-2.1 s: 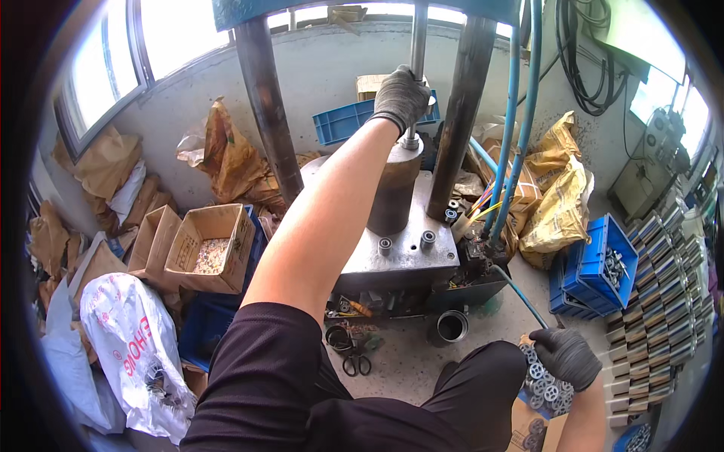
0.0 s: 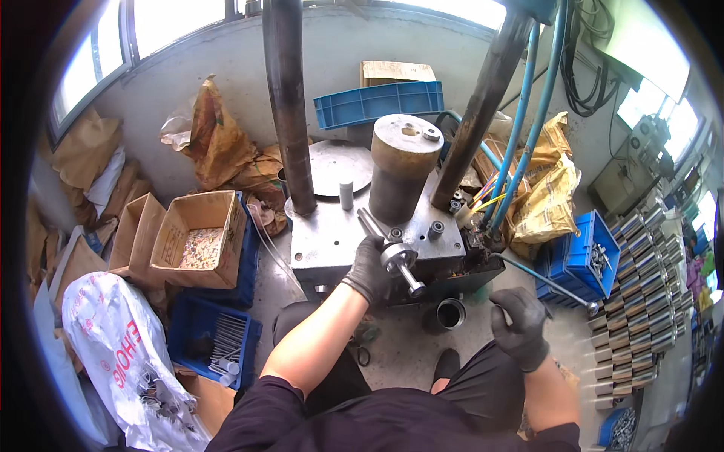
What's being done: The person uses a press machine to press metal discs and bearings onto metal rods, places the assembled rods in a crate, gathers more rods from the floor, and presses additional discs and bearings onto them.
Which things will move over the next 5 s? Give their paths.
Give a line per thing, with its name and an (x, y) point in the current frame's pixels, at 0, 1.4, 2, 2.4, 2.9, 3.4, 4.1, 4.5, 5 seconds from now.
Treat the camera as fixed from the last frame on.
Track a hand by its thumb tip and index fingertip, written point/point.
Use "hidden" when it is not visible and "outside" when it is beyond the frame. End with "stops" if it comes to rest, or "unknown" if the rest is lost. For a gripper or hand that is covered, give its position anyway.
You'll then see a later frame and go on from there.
metal rod with fitted disc: (398, 259) (417, 299) (583, 427) outside outside outside outside outside outside
left hand: (385, 237)/(399, 239) (423, 294)/(427, 275) (456, 305)/(464, 294) (449, 312)/(456, 303) (447, 314)/(452, 305) (432, 311)/(437, 304) (407, 309)/(413, 305) (394, 311)/(396, 309) (391, 317)/(395, 313)
right hand: (500, 308)/(496, 297) (461, 296)/(438, 302) (596, 428)/(592, 418) outside outside outside outside outside outside

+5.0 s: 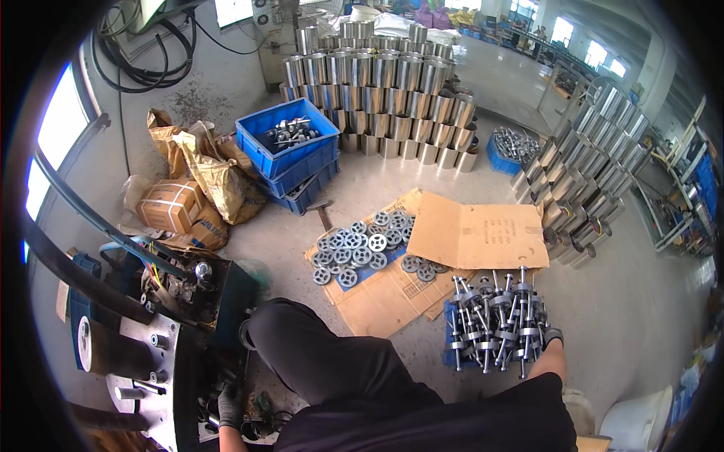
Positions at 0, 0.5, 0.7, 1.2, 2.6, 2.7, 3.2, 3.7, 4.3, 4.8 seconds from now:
left hand: (242, 390)/(241, 384) (245, 389)/(242, 384) (247, 387)/(243, 383) (244, 387)/(240, 381) (237, 384)/(231, 377) (223, 379)/(216, 371) outside outside outside/(424, 451) outside
right hand: (544, 328)/(547, 335) (549, 325)/(557, 329) (551, 324)/(561, 327) (552, 319)/(562, 322) (537, 266)/(542, 267) (500, 237)/(505, 237) (253, 271)/(250, 267) (243, 301)/(245, 298) (268, 253)/(263, 251) (262, 255)/(259, 254)

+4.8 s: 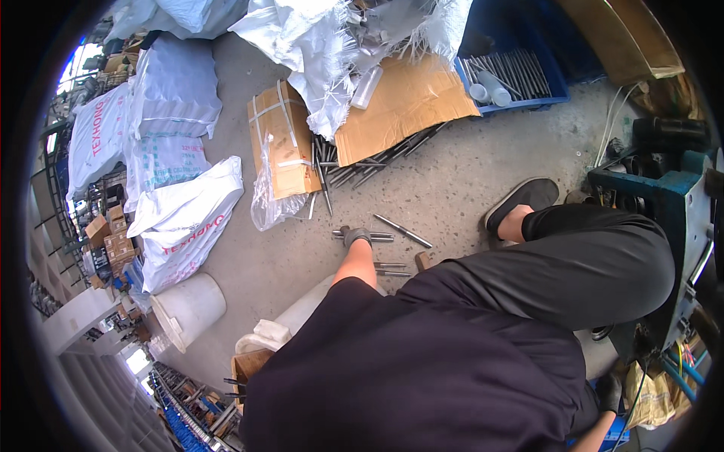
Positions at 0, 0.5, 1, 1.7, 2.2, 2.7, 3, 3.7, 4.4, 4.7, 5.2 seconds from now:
bunch of steel rods: (364, 236) (394, 234) (385, 222) (390, 179) stops
small bunch of steel rods: (390, 270) (390, 270) (390, 270) (379, 272) (379, 253) (387, 198) (381, 193) stops
steel rod: hidden hidden hidden hidden hidden hidden (410, 199) (715, 245) hidden hidden hidden
left hand: (358, 222)/(352, 231) (407, 229)/(386, 226) (393, 217)/(374, 214) (367, 256)/(359, 267) (377, 266)/(372, 260) (381, 192)/(377, 194) (400, 185)/(401, 184) unknown
right hand: (601, 383)/(603, 384) (604, 383)/(608, 378) (602, 383)/(606, 379) (602, 386)/(606, 381) (602, 383)/(604, 384) (616, 364)/(615, 363) (615, 363)/(614, 360) (671, 351)/(677, 348) (674, 314)/(679, 314) unknown

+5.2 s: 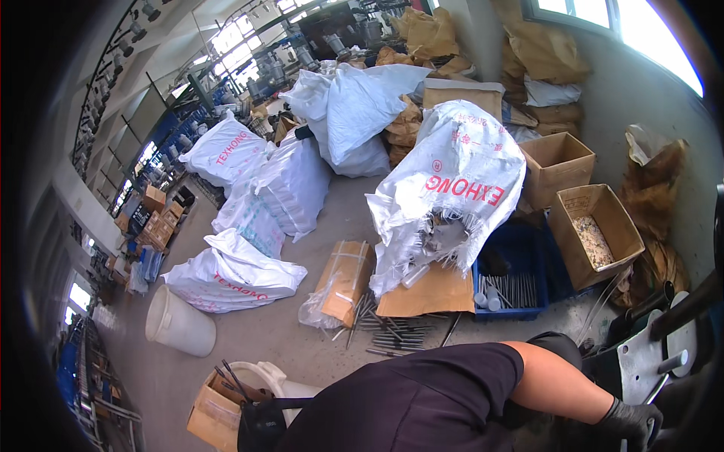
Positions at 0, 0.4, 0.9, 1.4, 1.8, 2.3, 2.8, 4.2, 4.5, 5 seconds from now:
left hand: (622, 451)/(630, 447) outside outside outside outside outside (652, 365)/(652, 364) (650, 357)/(652, 347) (650, 354)/(652, 344) (649, 351)/(650, 342)

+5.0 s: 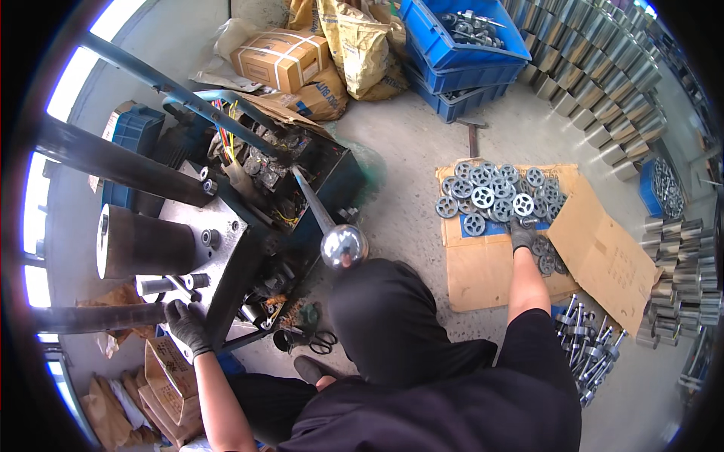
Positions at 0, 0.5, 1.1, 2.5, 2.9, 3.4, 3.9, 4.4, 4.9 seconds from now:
steel sleeve tube: (181, 286) (181, 286) (181, 286) (181, 286) (180, 286) (178, 282) (167, 286) (58, 216) (58, 189)
steel rod: (521, 223) (519, 225) (483, 222) (240, 306) (232, 304) (231, 305) (207, 313) (89, 252) (87, 221)
perforated metal disc: hidden (523, 219) (478, 220) (270, 317) (251, 308) (252, 309) (222, 315) (104, 251) (109, 225)
left hand: (178, 301)/(176, 300) (181, 301)/(183, 301) (182, 299)/(183, 299) (254, 312)/(264, 306) (235, 304)/(247, 297) (239, 300)/(245, 296) (210, 309)/(209, 301) (90, 240)/(89, 238) (94, 213)/(92, 216)
right hand: (512, 212)/(521, 211) (516, 211)/(523, 209) (481, 211)/(487, 211) (285, 302)/(287, 284) (287, 300)/(288, 281) (279, 299)/(281, 277) (278, 291)/(281, 271) (273, 293)/(276, 271) (274, 293)/(275, 272)

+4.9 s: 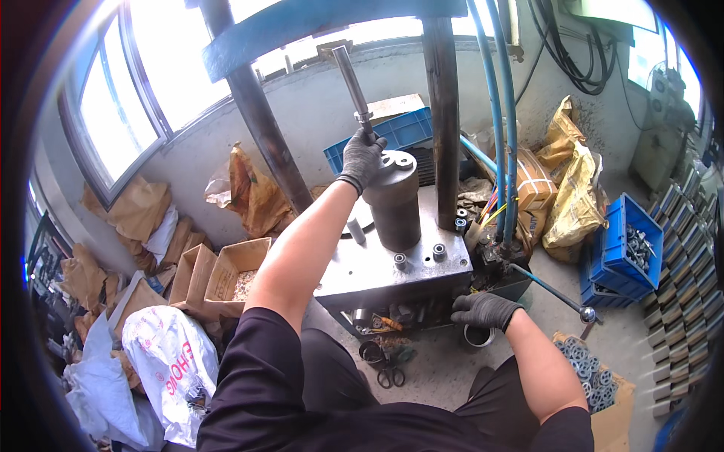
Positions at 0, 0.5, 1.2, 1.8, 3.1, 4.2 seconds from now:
steel sleeve tube: (351, 81) (373, 88) (388, 87) (388, 85) (378, 85) (386, 90)
blue press lever with ball knob: (551, 289) (551, 289) (537, 283) (535, 300) (539, 305) (535, 299)
steel rod: (370, 136) (381, 141) (387, 141) (387, 142) (383, 138) (388, 141)
perforated metal disc: (384, 160) (395, 159) stops
left hand: (382, 140)/(378, 139) (392, 152)/(386, 150) (369, 119)/(389, 124) (376, 119)/(391, 123) (388, 123)/(387, 124) (396, 133)/(385, 122)
right hand: (455, 319)/(457, 308) (452, 329)/(457, 317) (547, 322)/(553, 300) (540, 355)/(546, 346) (543, 349)/(550, 348) (548, 345)/(549, 331)

